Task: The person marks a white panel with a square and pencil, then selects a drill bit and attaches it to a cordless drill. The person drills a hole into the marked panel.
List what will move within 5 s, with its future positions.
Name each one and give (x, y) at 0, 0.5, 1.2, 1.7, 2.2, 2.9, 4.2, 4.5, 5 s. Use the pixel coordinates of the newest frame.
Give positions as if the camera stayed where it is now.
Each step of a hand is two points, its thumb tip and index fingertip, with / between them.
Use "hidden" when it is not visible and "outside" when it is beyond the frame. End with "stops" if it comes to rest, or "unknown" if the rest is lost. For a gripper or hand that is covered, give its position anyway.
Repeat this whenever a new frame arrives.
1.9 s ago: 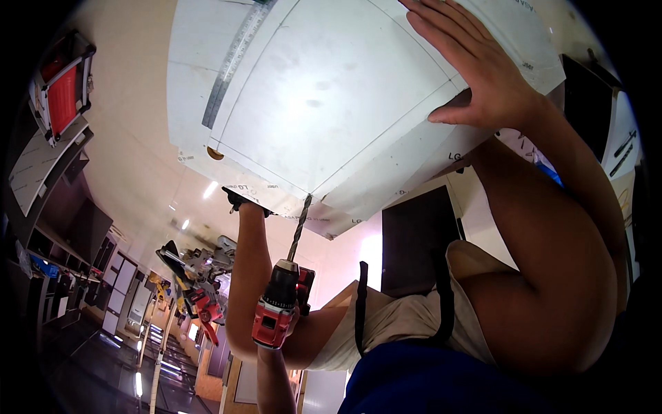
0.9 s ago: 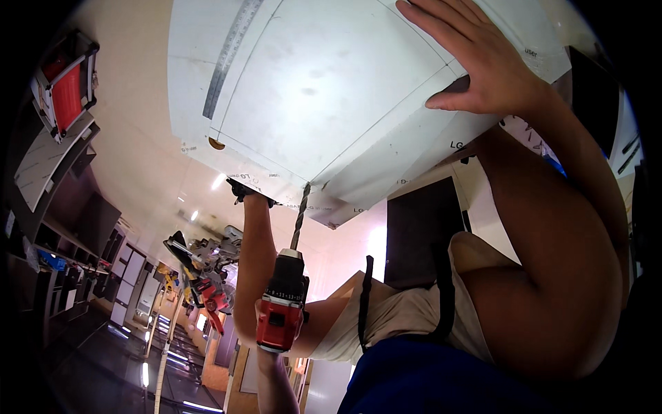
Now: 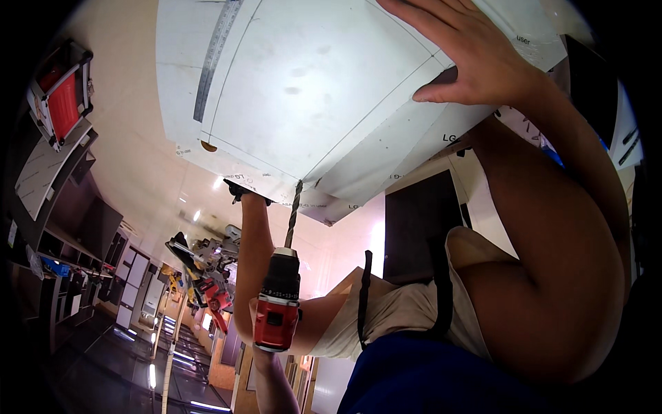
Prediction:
left hand: (289, 330)/(282, 312) (289, 330)/(281, 312) (292, 319)/(283, 298) (295, 319)/(284, 296) (297, 311)/(283, 284) (286, 304)/(273, 280) (279, 320)/(270, 299) (274, 333)/(264, 312) (275, 312)/(268, 291)

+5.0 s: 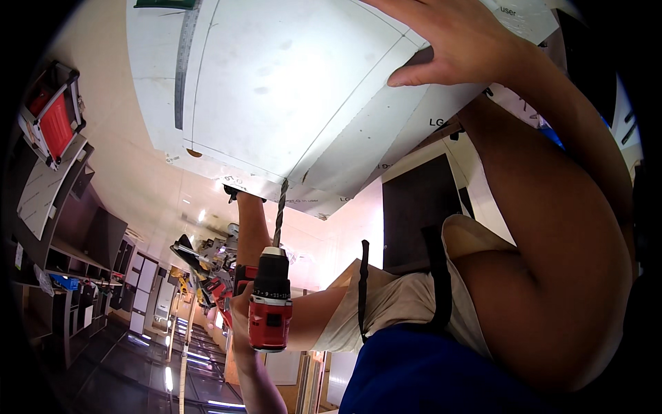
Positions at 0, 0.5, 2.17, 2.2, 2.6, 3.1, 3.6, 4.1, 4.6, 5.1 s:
red and black cordless drill: (269, 296) (273, 298) hidden hidden hidden hidden (275, 298) (284, 300) (286, 294) (296, 293)

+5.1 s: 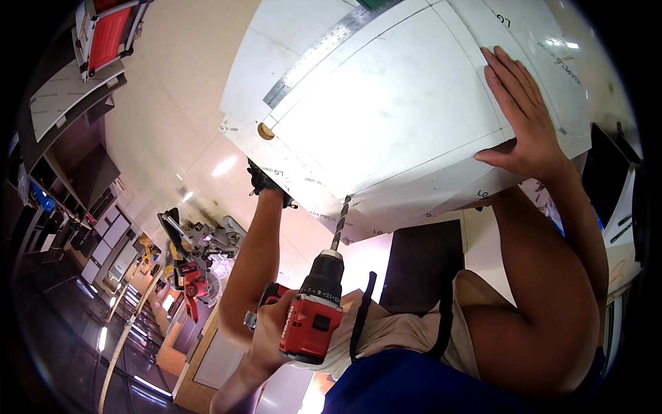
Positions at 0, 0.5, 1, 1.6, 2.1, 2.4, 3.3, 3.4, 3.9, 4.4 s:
red and black cordless drill: (316, 303) (336, 306) (339, 306) (341, 305) (324, 304) (318, 301) (308, 298) stops
left hand: (324, 331)/(310, 303) (344, 328)/(325, 301) (343, 326)/(325, 307) (345, 328)/(328, 307) (332, 334)/(315, 308) (328, 333)/(309, 308) (318, 333)/(300, 306) (317, 333)/(298, 305) (313, 332)/(299, 305) (312, 332)/(297, 304)

